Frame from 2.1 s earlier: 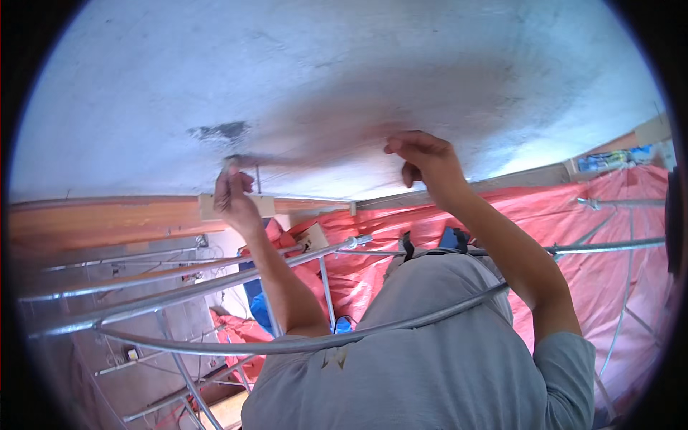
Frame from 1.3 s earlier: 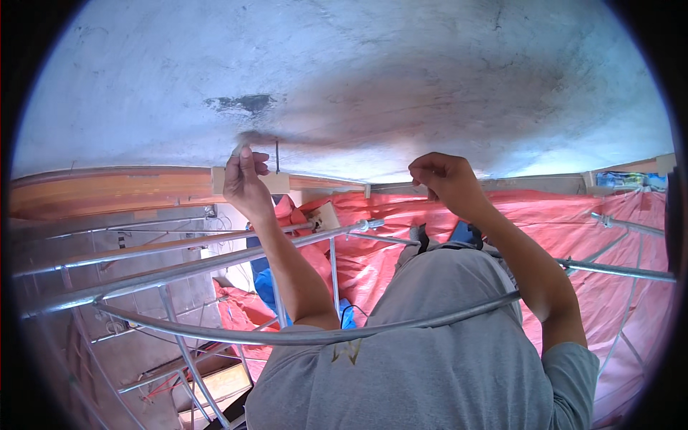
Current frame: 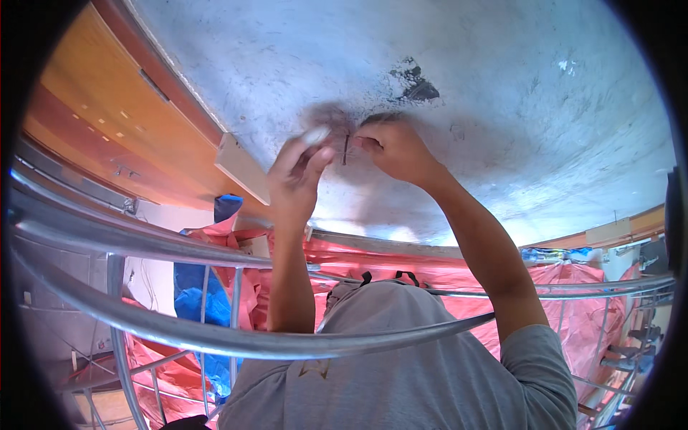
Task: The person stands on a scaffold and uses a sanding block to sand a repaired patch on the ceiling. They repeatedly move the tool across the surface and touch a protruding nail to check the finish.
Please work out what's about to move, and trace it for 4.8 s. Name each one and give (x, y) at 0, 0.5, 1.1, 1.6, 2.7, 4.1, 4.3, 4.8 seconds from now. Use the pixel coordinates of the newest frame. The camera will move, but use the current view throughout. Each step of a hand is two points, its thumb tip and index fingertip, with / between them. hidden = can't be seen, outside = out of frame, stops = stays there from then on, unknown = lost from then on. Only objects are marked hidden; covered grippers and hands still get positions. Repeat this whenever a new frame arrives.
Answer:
left hand: (332, 150)/(329, 138) (343, 161)/(348, 155) (345, 161)/(351, 155) (345, 160)/(351, 156) (346, 158)/(351, 157) (317, 160)/(313, 151) (311, 170)/(308, 163) (321, 179)/(322, 173)
right hand: (364, 142)/(359, 140) (361, 150)/(358, 146) (358, 157)/(356, 153) (357, 157)/(356, 153) (355, 157)/(355, 153) (466, 228)/(468, 222) (470, 226)/(471, 221) (470, 241)/(472, 234)

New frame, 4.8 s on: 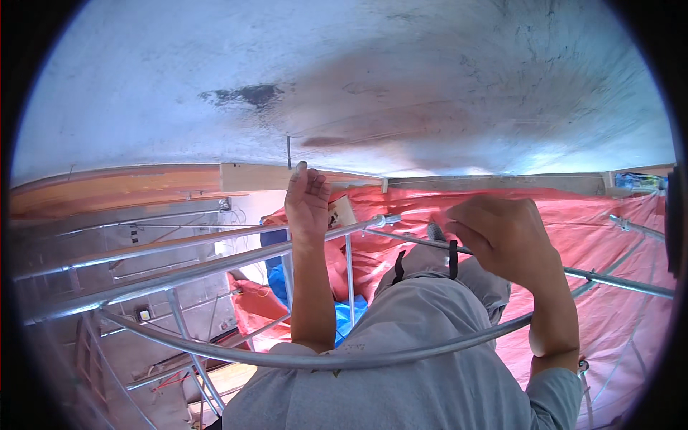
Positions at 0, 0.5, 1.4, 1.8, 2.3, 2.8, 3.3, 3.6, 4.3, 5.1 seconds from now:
thin clear string: hidden (343, 150) (313, 150) (314, 151) (326, 145) hidden hidden hidden hidden hidden
left hand: (300, 175)/(303, 165) (310, 184)/(315, 178) (271, 167)/(253, 158) (271, 169)/(254, 159) (275, 177)/(273, 178) (380, 195)/(379, 182) (463, 277)/(467, 269) (548, 348)/(554, 338) (608, 258)/(601, 241) unknown
right hand: (456, 230)/(458, 218) (461, 271)/(453, 250) (453, 297)/(443, 275) (453, 294)/(446, 272) (457, 265)/(459, 253) (549, 276)/(553, 267) (537, 272)/(538, 264) (569, 328)/(578, 318) (610, 346)/(613, 338) unknown

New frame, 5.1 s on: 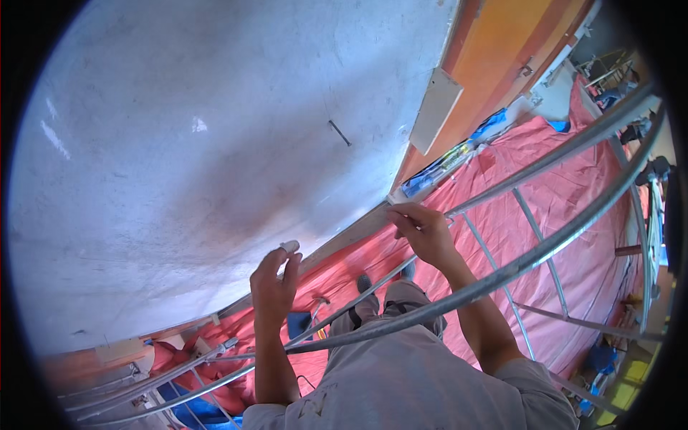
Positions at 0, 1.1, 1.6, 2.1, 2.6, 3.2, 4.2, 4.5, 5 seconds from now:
left hand: (297, 255)/(292, 246) (327, 151)/(322, 138) (329, 149)/(323, 140) (327, 148)/(323, 128) (329, 151)/(324, 127) (325, 155)/(314, 139) (329, 151)/(320, 135) (329, 153)/(319, 141) (327, 153)/(321, 134)
right hand: (394, 218)/(391, 210) (335, 154)/(324, 156) (336, 153)/(326, 158) (337, 156)/(329, 156) (337, 157)/(328, 160) (360, 187)/(354, 189) (356, 150)/(345, 155) (358, 153)/(347, 158) (344, 149)/(336, 153)

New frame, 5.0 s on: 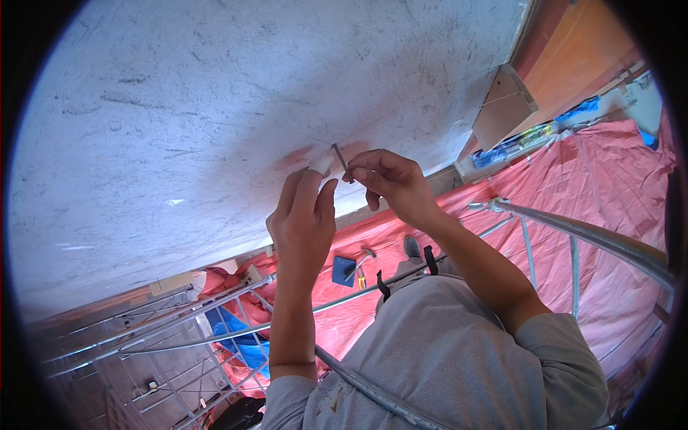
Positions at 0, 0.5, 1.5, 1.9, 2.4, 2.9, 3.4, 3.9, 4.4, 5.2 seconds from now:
left hand: (331, 183)/(322, 164) (338, 176)/(333, 157) (334, 174)/(325, 147) (336, 175)/(320, 149) (333, 175)/(317, 144) (337, 177)/(324, 144) (326, 184)/(318, 154) (325, 186)/(313, 160) (306, 181)/(302, 167) (259, 247)/(238, 239)
right hand: (358, 170)/(352, 169) (356, 172)/(350, 168) (357, 171)/(350, 165) (356, 170)/(350, 165) (357, 169)/(350, 165) (357, 169)/(350, 165) (363, 169)/(357, 164) (368, 163)/(364, 163) (374, 180)/(372, 176) (402, 189)/(397, 187)

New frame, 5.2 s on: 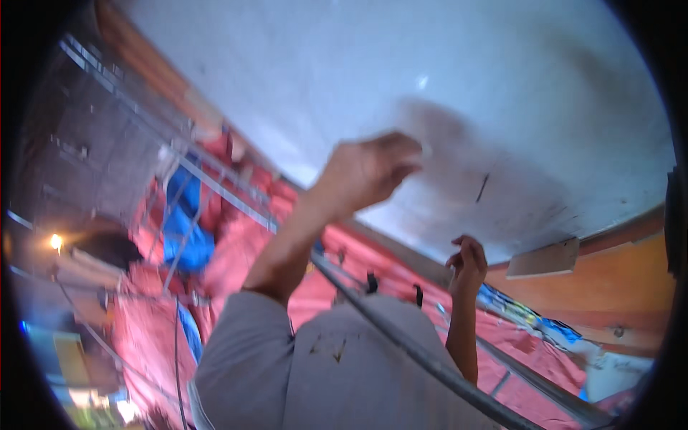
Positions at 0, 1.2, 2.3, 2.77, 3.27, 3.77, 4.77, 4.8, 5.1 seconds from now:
dark blue flat folder: (311, 250) (311, 250) (311, 250) (314, 251) (277, 282) (260, 272) (259, 192) (259, 190) (267, 182)
left hand: (413, 170)/(417, 150) (313, 306)/(322, 295) (311, 265)/(305, 266) (309, 260)/(307, 261) (263, 284)/(260, 284) (247, 274)/(251, 263) (232, 205)/(232, 178) (235, 198)/(236, 174) (241, 179)/(246, 157)
right hand: (468, 243)/(464, 239) (338, 282)/(344, 269) (322, 242)/(332, 238) (325, 245)/(337, 246) (322, 251)/(327, 254) (246, 248)/(255, 232) (266, 228)/(290, 207) (268, 229)/(291, 208) (271, 230)/(298, 204)

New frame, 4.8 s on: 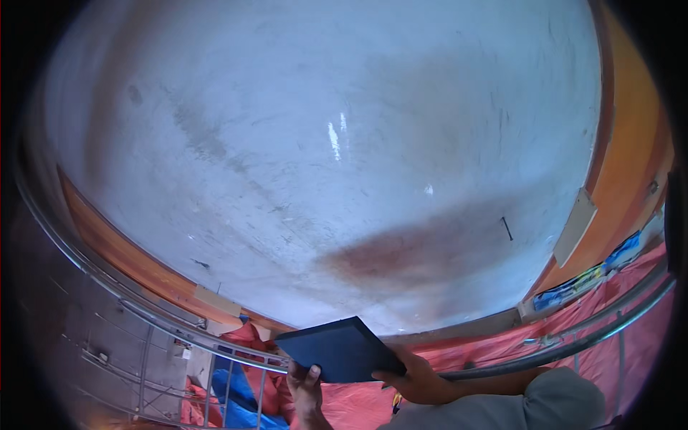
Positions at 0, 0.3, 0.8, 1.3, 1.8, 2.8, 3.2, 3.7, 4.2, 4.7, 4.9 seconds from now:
dark blue flat folder: (339, 352) (343, 341) (337, 273) (327, 200) (332, 193) (341, 168) (322, 165) (296, 156) (267, 137) (237, 130) (219, 127)
left hand: (317, 370)/(303, 349) (314, 350)/(305, 330) (301, 294)/(287, 282) (295, 224)/(270, 216) (291, 211)/(270, 206) (323, 223)/(280, 185) (340, 213)/(295, 173) (331, 201)/(278, 169) (306, 183)/(244, 161) (280, 173)/(217, 147) (266, 166)/(202, 145)
right hand: (374, 376)/(379, 349) (377, 375)/(385, 342) (432, 396)/(429, 389) (442, 312)/(437, 300) (394, 232)/(396, 220) (392, 207)/(403, 198) (379, 199)/(385, 193) (383, 224)/(389, 196) (407, 250)/(409, 233) (427, 263)/(427, 248) (433, 266)/(433, 251)

